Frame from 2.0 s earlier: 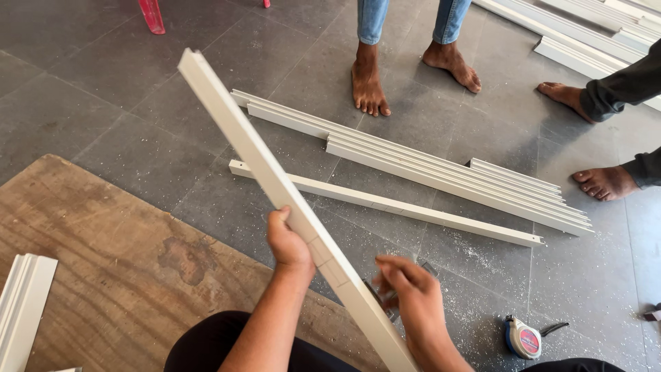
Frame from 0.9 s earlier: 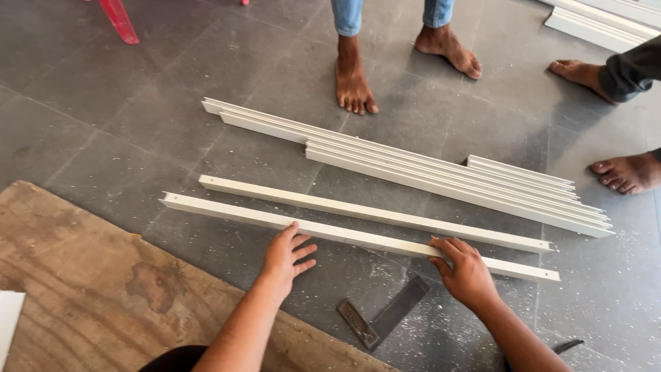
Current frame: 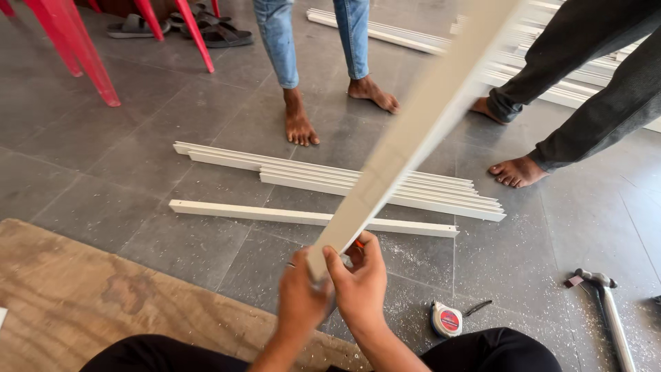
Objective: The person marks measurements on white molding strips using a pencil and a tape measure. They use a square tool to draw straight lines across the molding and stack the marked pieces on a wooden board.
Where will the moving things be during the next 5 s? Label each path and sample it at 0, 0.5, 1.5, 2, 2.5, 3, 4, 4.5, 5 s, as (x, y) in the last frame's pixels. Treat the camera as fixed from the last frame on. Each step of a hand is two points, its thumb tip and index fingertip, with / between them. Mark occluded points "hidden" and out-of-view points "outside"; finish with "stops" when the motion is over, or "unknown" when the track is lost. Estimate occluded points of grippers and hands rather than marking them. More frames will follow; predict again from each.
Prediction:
long white molding strip: (393, 160) (325, 259) (314, 248) (306, 239) (300, 240) (297, 252) outside outside outside
long white molding strip: (310, 218) (310, 218) (316, 219) (316, 211) (305, 221) (298, 229) outside (128, 361) outside
orange pencil: (358, 244) (400, 268) hidden hidden (343, 218) (337, 213) (73, 335) (96, 353) (97, 362)
left hand: (332, 278)/(316, 251) (207, 276)/(225, 257) (220, 254)/(232, 229) (274, 248)/(281, 202) (273, 249)/(279, 215) (248, 269)/(253, 218) outside outside outside
right hand: (327, 250)/(343, 232) (406, 255)/(396, 260) (354, 224)/(352, 217) (341, 254)/(346, 210) (341, 254)/(342, 218) (344, 262)/(335, 211) (140, 349)/(66, 339) (124, 358)/(82, 360) (126, 366)/(88, 366)

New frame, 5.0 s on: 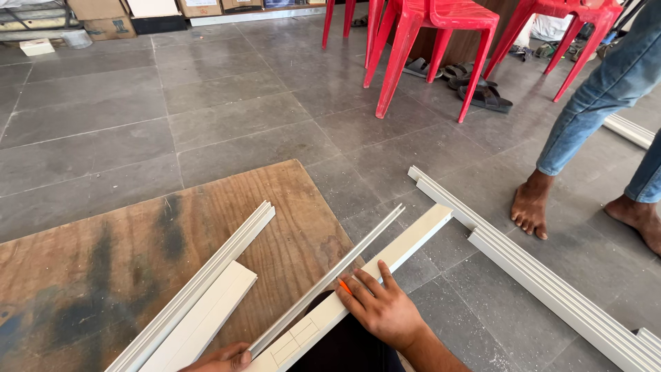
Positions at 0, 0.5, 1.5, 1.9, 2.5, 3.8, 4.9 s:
long white molding strip: (322, 318) (321, 306) (324, 306) (273, 315) (241, 356) (212, 367) outside
long white molding strip: (302, 304) (282, 285) (308, 301) (260, 311) (234, 351) (204, 363) outside
medium white molding strip: (198, 331) (198, 331) (198, 331) (198, 331) (198, 331) outside outside
medium white molding strip: (184, 322) (184, 322) (184, 322) (184, 322) (184, 322) (184, 322) outside
orange pencil: (344, 286) (354, 268) (341, 251) (276, 251) (270, 265) (242, 296) (239, 304)
left hand: (243, 345)/(254, 357) (244, 316)/(231, 322) (261, 353)/(257, 345) outside/(222, 371) outside outside outside
right hand: (355, 303)/(340, 285) (360, 286)/(348, 266) (346, 272)/(337, 246) (296, 277)/(278, 250) (285, 286)/(273, 265) (241, 322)/(240, 302) (244, 327)/(239, 305)

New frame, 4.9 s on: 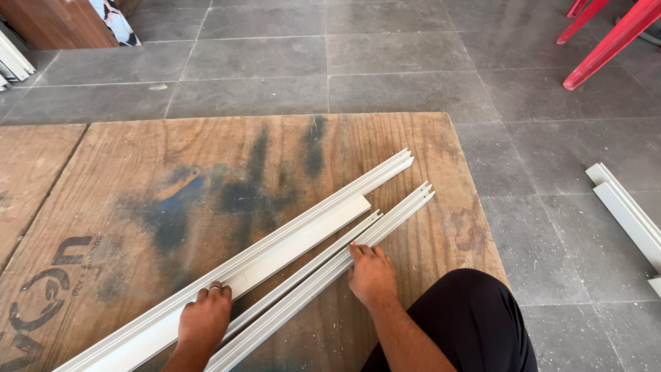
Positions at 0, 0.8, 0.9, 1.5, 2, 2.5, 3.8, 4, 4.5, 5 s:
long white molding strip: (305, 292) (316, 279) (319, 277) (326, 273) (322, 275) (321, 259) (297, 276) stops
long white molding strip: (299, 286) (312, 272) (313, 270) (320, 264) (318, 266) (317, 252) (293, 268) stops
medium white molding strip: (248, 315) (248, 315) (278, 285) (279, 275) (275, 282) (267, 276) (235, 309) (235, 309) (235, 309) (254, 285)
medium white molding strip: (238, 287) (256, 275) (255, 276) (253, 271) (253, 271) (251, 267) (229, 301) (229, 301) (229, 301) (248, 277)
left hand: (219, 305)/(221, 294) (282, 339)/(261, 267) (282, 325)/(256, 258) (275, 324)/(256, 291) (275, 320)/(251, 277) (262, 303)/(240, 272) (103, 357)/(90, 366) outside/(83, 371) outside outside
right hand: (353, 268)/(352, 246) (353, 268)/(353, 242) (354, 266)/(354, 242) (352, 269)/(348, 242) (357, 273)/(346, 242) (353, 273)/(348, 241) (383, 239)/(393, 235) (385, 236)/(396, 229) (388, 239)/(398, 229) (383, 235)/(392, 228)

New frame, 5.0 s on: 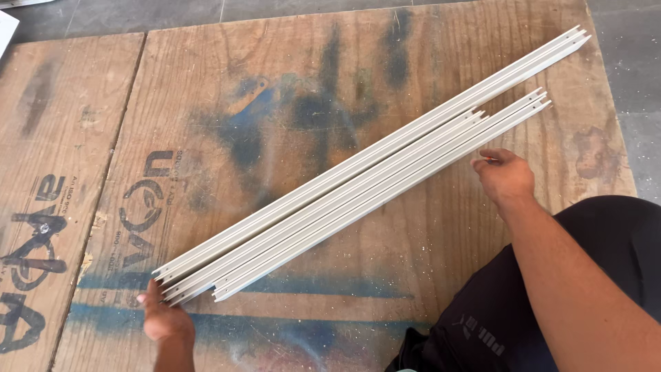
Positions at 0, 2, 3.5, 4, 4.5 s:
left hand: (141, 299)/(156, 280) outside unknown
right hand: (474, 163)/(484, 155) outside unknown

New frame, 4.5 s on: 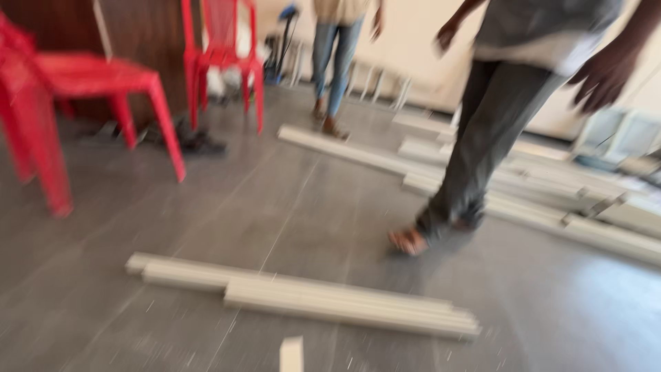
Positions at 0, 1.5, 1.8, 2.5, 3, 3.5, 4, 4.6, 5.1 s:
short white molding piece: (292, 356) outside outside outside (231, 346) (271, 366) (291, 371) outside outside
short white molding piece: hidden outside outside (278, 359) (238, 340) (287, 346) (296, 354) (307, 356) (307, 356)
dark metal try square: outside outside outside outside outside (411, 365) (405, 354) stops
left hand: (314, 361)/(310, 354) outside outside (275, 367)/(269, 370) (230, 342)/(247, 331) (285, 360)/(281, 357) outside outside/(307, 366) outside/(306, 365)
right hand: (331, 335)/(332, 330) (330, 363)/outside (327, 366)/outside (319, 364)/(314, 362) outside outside/(384, 347) outside/(333, 353) outside/(355, 344) (359, 366)/(360, 352)

